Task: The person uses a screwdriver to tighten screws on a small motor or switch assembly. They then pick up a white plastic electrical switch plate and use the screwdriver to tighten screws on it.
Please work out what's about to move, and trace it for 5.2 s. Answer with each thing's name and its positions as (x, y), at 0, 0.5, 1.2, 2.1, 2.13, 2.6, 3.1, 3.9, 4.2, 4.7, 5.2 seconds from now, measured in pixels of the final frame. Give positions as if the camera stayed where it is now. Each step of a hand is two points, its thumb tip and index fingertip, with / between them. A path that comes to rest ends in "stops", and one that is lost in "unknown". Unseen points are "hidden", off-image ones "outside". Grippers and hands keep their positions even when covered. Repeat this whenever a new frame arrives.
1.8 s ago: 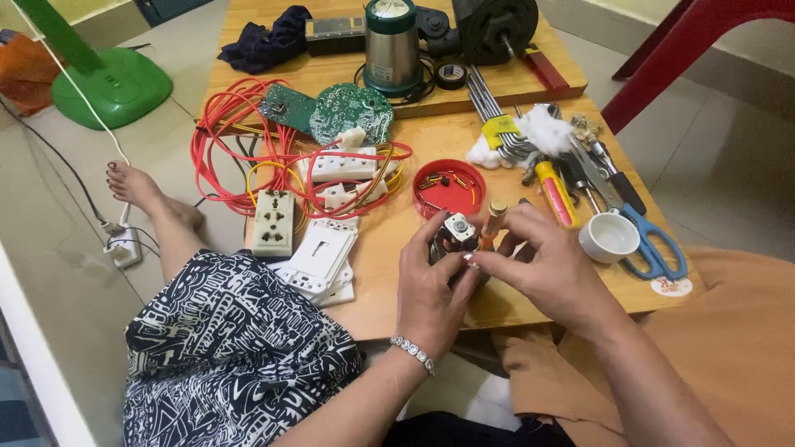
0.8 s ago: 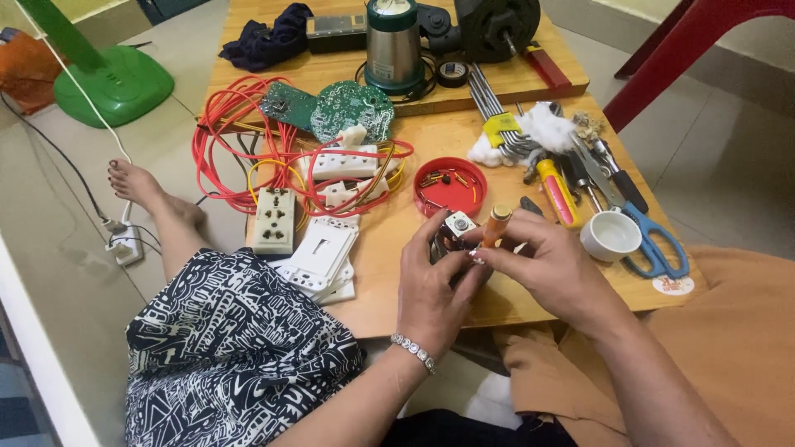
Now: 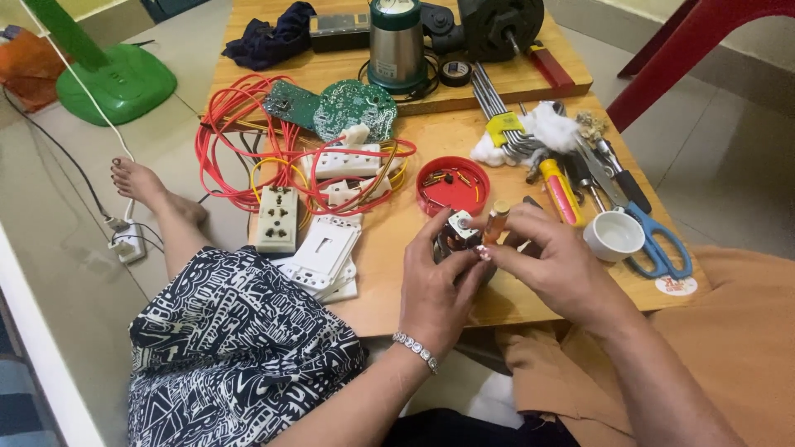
right hand: (486, 253)/(487, 249) (488, 256)/(492, 254) (493, 252)/(487, 236) (475, 257)/(487, 252) (476, 259)/(488, 253) (474, 246)/(489, 243) (479, 250)/(485, 241) (467, 249)/(484, 240) (473, 236)/(498, 227) (478, 247)/(494, 234) (473, 248)/(493, 240)

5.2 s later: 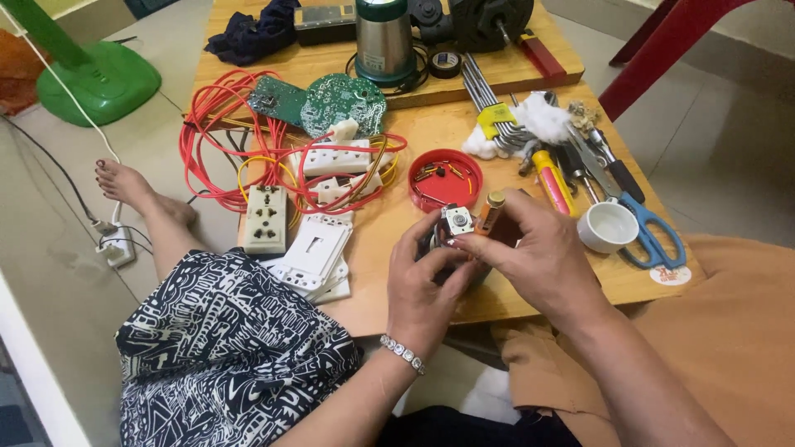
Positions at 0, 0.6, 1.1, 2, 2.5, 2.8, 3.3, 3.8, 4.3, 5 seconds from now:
small electric motor with dark green round base: (456, 237) (461, 234) (467, 238) (469, 250) (469, 249) (468, 247) (445, 237) (447, 219) (417, 194) (426, 201)
orange tester screwdriver: (487, 219) (492, 217) (494, 221) (530, 187) (540, 198) (501, 219) (489, 237) (488, 245) (434, 259) (438, 260)
left hand: (479, 263)/(468, 257) (481, 252)/(467, 250) (476, 254)/(470, 251) (436, 256)/(424, 221) (433, 230)/(418, 256) (427, 226)/(455, 251) (412, 243)/(415, 227) (419, 217)/(413, 183) (382, 195)/(376, 177) (393, 204)/(394, 191)
right hand: (463, 244)/(483, 235) (477, 250)/(476, 211) (477, 253)/(486, 235) (534, 186)/(531, 160) (564, 199)/(557, 203) (525, 212)/(527, 185) (488, 232)/(497, 200) (492, 248)/(499, 209) (445, 278)/(435, 254) (452, 275)/(438, 260)

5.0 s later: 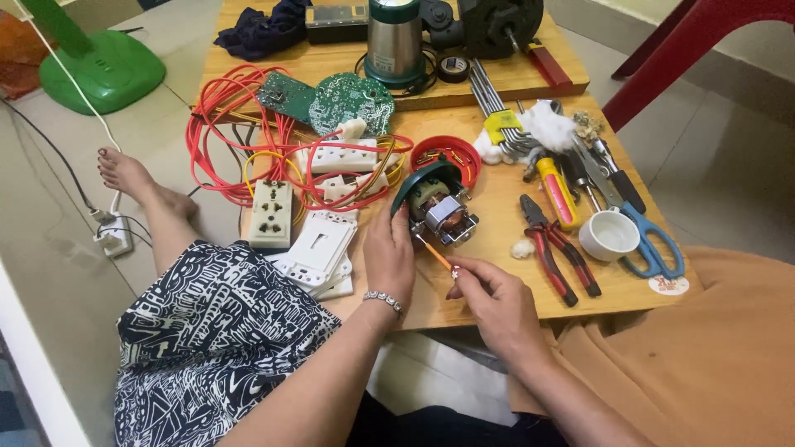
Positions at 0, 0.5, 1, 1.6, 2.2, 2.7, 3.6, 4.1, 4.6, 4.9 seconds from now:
small electric motor with dark green round base: (435, 204) (437, 205) (440, 207) (442, 208) (443, 211) (444, 212) stops
orange tester screwdriver: (445, 262) (448, 263) (447, 264) (448, 263) (446, 263) (445, 264) (446, 271) (446, 273) (454, 276) (469, 277)
left hand: (402, 205)/(402, 193) (403, 213)/(401, 198) (407, 212)/(404, 195) (411, 208)/(409, 196) (409, 208)/(406, 197) (411, 217)/(409, 198) (413, 217)/(413, 202) (412, 217)/(414, 203) (414, 212)/(416, 203) (417, 213)/(417, 196)
right hand: (459, 277)/(445, 262) (463, 277)/(453, 263) (454, 280)/(447, 267) (462, 268)/(447, 286) (452, 277)/(444, 267) (459, 274)/(441, 283) (457, 277)/(430, 273) (455, 273)/(429, 274) (447, 289)/(458, 295) (473, 246)/(483, 262)

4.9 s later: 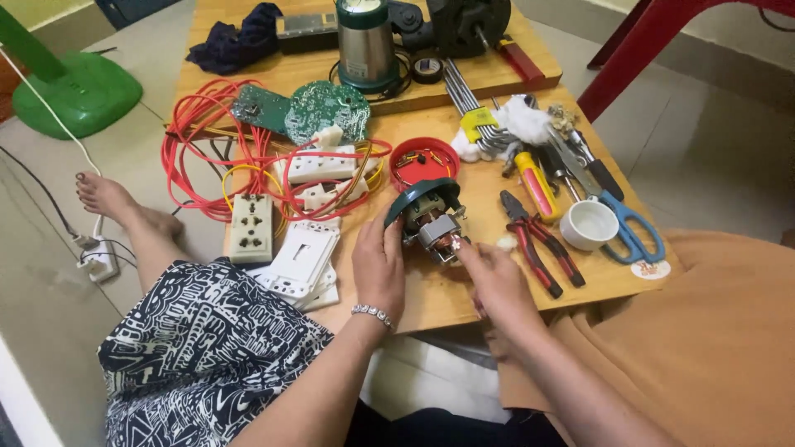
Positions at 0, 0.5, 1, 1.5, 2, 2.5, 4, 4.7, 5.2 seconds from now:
small electric motor with dark green round base: (429, 220) (440, 216) (429, 222) (412, 224) (415, 227) (437, 221) (439, 224) (440, 218) (411, 202)
orange tester screwdriver: (452, 279) (478, 280) (471, 288) (468, 255) (472, 241) (484, 244) (472, 243) (485, 240) (460, 236)
left hand: (398, 218)/(398, 200) (425, 225)/(403, 201) (433, 192)/(417, 220) (418, 213)/(409, 223) (405, 220)/(414, 226) (414, 216)/(464, 227) (457, 237)/(427, 189) (456, 249)/(435, 183) (428, 213)/(394, 170)
right hand: (456, 247)/(468, 262) (464, 226)/(471, 250) (451, 245)/(457, 257) (460, 270)/(459, 248) (467, 252)/(461, 247) (442, 245)/(462, 237) (448, 270)/(466, 235) (475, 259)/(478, 230) (469, 255)/(459, 229)

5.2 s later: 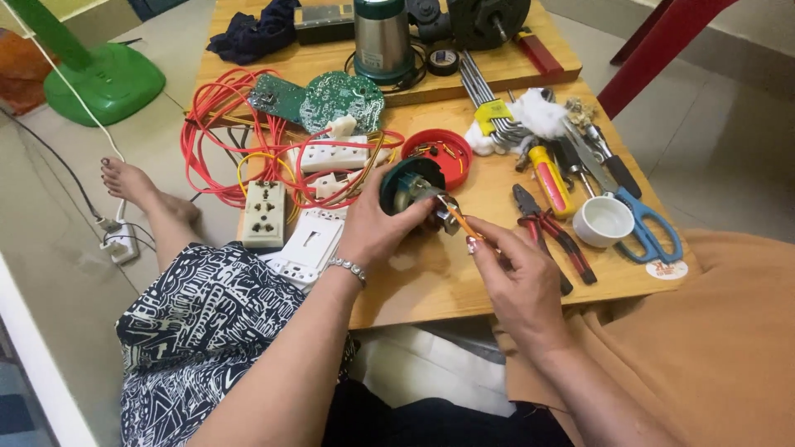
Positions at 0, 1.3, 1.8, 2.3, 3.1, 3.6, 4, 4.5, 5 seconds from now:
orange tester screwdriver: (467, 227) (464, 230) (466, 230) (477, 244) (468, 242) (467, 239) (468, 242) stops
left hand: (436, 204)/(402, 161) (443, 221)/(412, 174) (447, 227)/(419, 168) (437, 231)/(401, 168) (408, 205)/(397, 174) stops
right hand: (476, 246)/(466, 220) (475, 245)/(467, 228) (478, 249)/(472, 232) (474, 257)/(472, 235) (480, 254)/(470, 239) (480, 252)/(467, 252) (475, 253)/(471, 252) (479, 260)/(476, 256) (471, 262)/(463, 245)

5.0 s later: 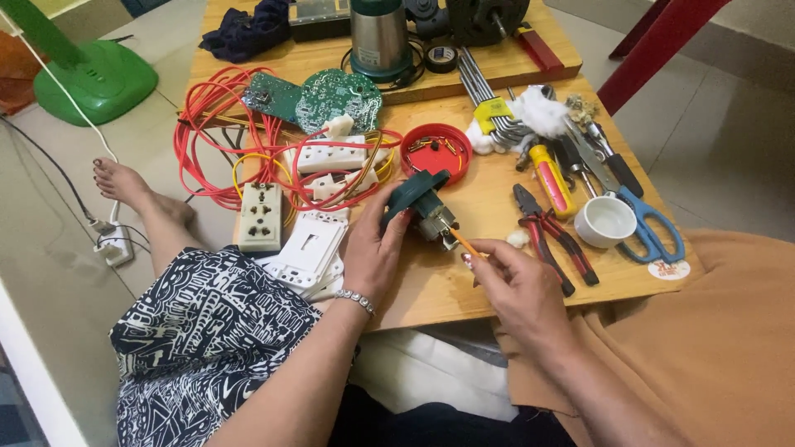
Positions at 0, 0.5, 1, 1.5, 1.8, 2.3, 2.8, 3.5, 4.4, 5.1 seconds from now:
orange tester screwdriver: (468, 247) (468, 247) (468, 247) (459, 241) (466, 246) (464, 249) (461, 250) (461, 250) (465, 256) (481, 266)
right hand: (472, 263)/(465, 247) (466, 264)/(466, 250) (468, 267)/(472, 251) (462, 249)/(458, 243) (467, 257)/(465, 242) (466, 273)/(468, 254) (473, 256)/(468, 254) (473, 259)/(457, 258) (473, 243)/(494, 267) (471, 238)/(457, 262)

